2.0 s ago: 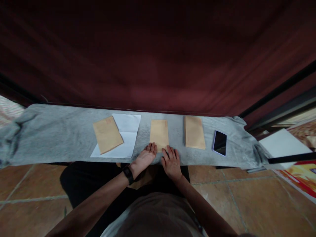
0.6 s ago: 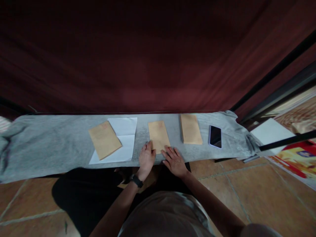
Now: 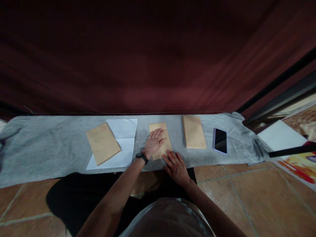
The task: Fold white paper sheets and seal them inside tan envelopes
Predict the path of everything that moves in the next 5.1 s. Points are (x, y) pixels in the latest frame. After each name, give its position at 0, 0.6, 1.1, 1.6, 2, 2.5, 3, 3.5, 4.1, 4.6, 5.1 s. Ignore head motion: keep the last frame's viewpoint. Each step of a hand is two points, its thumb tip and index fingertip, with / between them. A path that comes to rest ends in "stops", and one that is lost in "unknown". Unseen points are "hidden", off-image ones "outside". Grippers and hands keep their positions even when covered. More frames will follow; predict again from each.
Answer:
tan envelope: (160, 140) (160, 138) (160, 140) (161, 141) (161, 141) (160, 139) (171, 134) (197, 133) stops
left hand: (164, 140)/(164, 131) (166, 170)/(165, 155) (164, 173)/(163, 157) (158, 172)/(156, 157) (157, 167)/(156, 156) (157, 155)/(152, 147) (167, 152)/(166, 147) (159, 157)/(162, 153) (159, 159)/(163, 156) (158, 159)/(162, 158) (120, 157)/(113, 148)
right hand: (166, 167)/(163, 157) (168, 165)/(164, 155) (165, 168)/(163, 156) (172, 166)/(171, 155) (163, 169)/(161, 158) (162, 165)/(161, 155) (182, 150)/(179, 151) (197, 146)/(199, 150) (195, 144)/(192, 149) (187, 155)/(184, 155) (186, 156)/(184, 154)

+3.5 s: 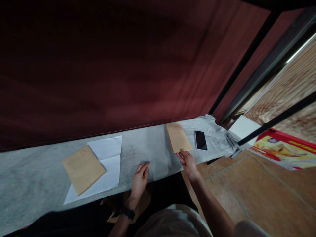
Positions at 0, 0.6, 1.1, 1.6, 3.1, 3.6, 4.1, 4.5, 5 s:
white paper sheet: (105, 165) (105, 165) (105, 165) (105, 165) (139, 156) (139, 155) (141, 155) stops
left hand: (147, 169)/(150, 164) (147, 171)/(151, 167) (146, 171)/(151, 169) (106, 180)/(97, 172) (115, 173)/(114, 165) (142, 169)/(137, 161) (135, 152)/(132, 146) (140, 145)/(141, 139) (142, 142)/(143, 136)
right hand: (180, 150)/(183, 153) (179, 148)/(177, 153) (173, 161)/(171, 161) (173, 161)/(172, 161) (157, 160)/(157, 162) (152, 159)/(155, 149) (147, 155)/(146, 148) (142, 141)/(141, 137) (146, 142)/(145, 137)

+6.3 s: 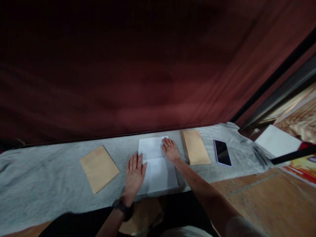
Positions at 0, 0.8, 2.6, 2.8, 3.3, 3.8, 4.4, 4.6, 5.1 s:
white paper sheet: (157, 163) (157, 163) (157, 162) (155, 157) (162, 138) (159, 175) stops
left hand: (145, 165)/(141, 156) (143, 183)/(142, 171) (145, 152)/(143, 153) (145, 147)/(142, 148) (136, 153)/(136, 151) (137, 188)/(145, 184) (165, 165)/(166, 156) (149, 159)/(148, 151) (137, 207)/(148, 193)
right hand: (164, 145)/(163, 140) (162, 162)/(158, 155) (174, 179)/(173, 166) (176, 171)/(177, 158) (177, 140)/(174, 131) (176, 192)/(170, 179) stops

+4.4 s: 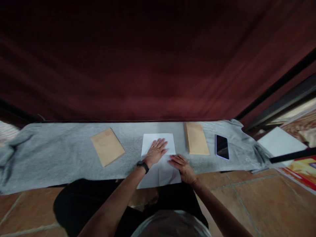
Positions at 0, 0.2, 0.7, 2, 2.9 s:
white paper sheet: (159, 158) (159, 158) (160, 157) (159, 150) (158, 148)
left hand: (166, 151)/(168, 143) (152, 145)/(152, 137) (139, 181)/(149, 171) (146, 174)/(152, 167) (144, 160)/(146, 160)
right hand: (173, 173)/(168, 163) (173, 173)/(168, 163) (173, 174)/(168, 164) (177, 174)/(171, 169) (176, 156)/(175, 161)

